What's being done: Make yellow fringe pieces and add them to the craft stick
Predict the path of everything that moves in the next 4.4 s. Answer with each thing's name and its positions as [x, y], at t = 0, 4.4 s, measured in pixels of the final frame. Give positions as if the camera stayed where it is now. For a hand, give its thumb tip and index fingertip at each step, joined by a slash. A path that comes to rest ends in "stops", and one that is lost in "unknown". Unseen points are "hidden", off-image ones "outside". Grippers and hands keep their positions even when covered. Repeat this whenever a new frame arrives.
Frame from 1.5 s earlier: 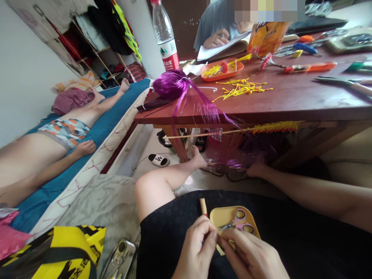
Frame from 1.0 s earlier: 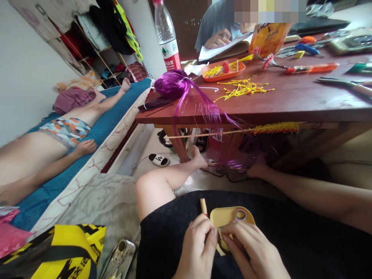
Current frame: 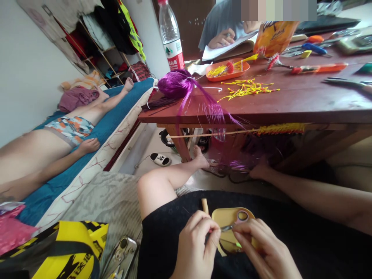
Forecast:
thin dark wire stem: [226, 228] [223, 243]
left hand: [217, 228]/[221, 236] [225, 244]/[222, 247]
right hand: [235, 235]/[232, 236] [258, 242]/[255, 231]

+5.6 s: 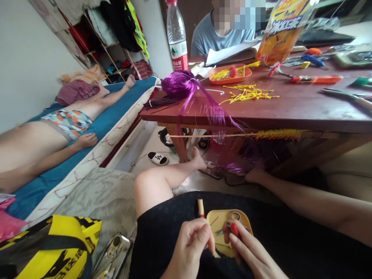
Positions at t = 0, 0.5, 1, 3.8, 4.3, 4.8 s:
red lighter: [234, 229] [230, 227] hidden hidden hidden [238, 251]
small yellow fringe strand: hidden hidden hidden [287, 101] [288, 52] hidden
left hand: [208, 224]/[211, 259] [209, 226]/[209, 263] [209, 224]/[210, 261] [200, 191]/[205, 221] [201, 190]/[205, 219] [212, 201]/[216, 220]
right hand: [234, 246]/[224, 230] [229, 214]/[231, 235] unknown

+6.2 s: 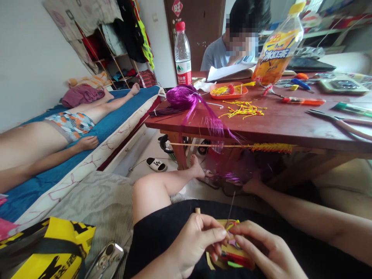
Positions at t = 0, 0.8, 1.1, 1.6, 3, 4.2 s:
left hand: [228, 232]/[226, 241] [230, 238]/[231, 243] [228, 235]/[228, 242] [230, 239]/[228, 242] [227, 236]/[230, 238] [221, 236]/[219, 235]
right hand: [237, 236]/[232, 240] [228, 233]/[225, 238] [252, 244]/[243, 233] [228, 230]/[229, 240] [234, 251]/[217, 235] [240, 260]/[214, 252]

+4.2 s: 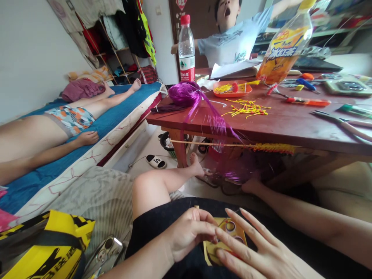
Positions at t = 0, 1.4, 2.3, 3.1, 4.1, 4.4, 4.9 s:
thin dark wire stem: hidden [220, 222] [222, 202] [226, 213] [230, 214] [231, 214] [232, 216]
left hand: [221, 233]/[219, 233] [223, 232]/[223, 232] [220, 211]/[223, 219] [224, 218]/[226, 227] [227, 220]/[230, 226] [227, 216]/[225, 216] [226, 219]/[233, 227]
right hand: [239, 257]/[214, 249] [228, 221]/[221, 228] [224, 201]/[216, 201] [226, 206]/[228, 217] [226, 199]/[227, 205] [243, 228]/[225, 227] [225, 198]/[230, 210]

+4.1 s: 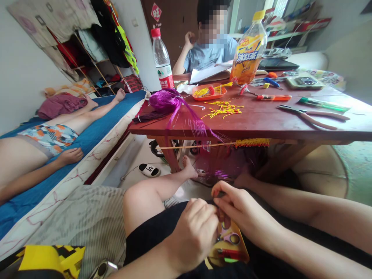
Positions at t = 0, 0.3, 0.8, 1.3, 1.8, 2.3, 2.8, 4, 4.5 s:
thin dark wire stem: [218, 215] [219, 215] [220, 218] [221, 220] hidden hidden hidden [223, 226] [224, 235]
left hand: [215, 222]/[220, 228] [216, 218]/[215, 219] [214, 222]/[221, 229] [222, 220]/[217, 223] [218, 228]/[226, 233] [224, 224]/[220, 231] [221, 232]/[220, 236] [216, 233]/[222, 241] [225, 236]/[217, 237]
right hand: [213, 201]/[215, 207] [230, 228]/[215, 230] [211, 201]/[218, 211] [236, 240]/[219, 232] [212, 201]/[218, 214] [230, 226]/[220, 232] [232, 234]/[217, 234] [214, 213]/[218, 227] [245, 253]/[220, 250]

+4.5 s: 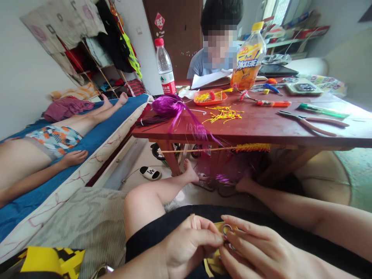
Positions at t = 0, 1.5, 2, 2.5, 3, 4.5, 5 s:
thin dark wire stem: [225, 240] [215, 227] [218, 237] [216, 236] [216, 236] [217, 234] [219, 225]
small yellow fringe strand: hidden [215, 230] [217, 238] [215, 237] [215, 238] [216, 239] [217, 229]
left hand: [226, 241]/[218, 242] [209, 229]/[213, 235] [210, 235]/[215, 239] [210, 235]/[213, 241] [210, 235]/[215, 241] [213, 240]/[215, 244] [218, 223]/[215, 223]
right hand: [246, 259]/[220, 256] [217, 231]/[218, 241] [217, 237]/[222, 249] [215, 236]/[219, 246] [216, 238]/[221, 248] [217, 240]/[222, 252] [221, 231]/[221, 242]

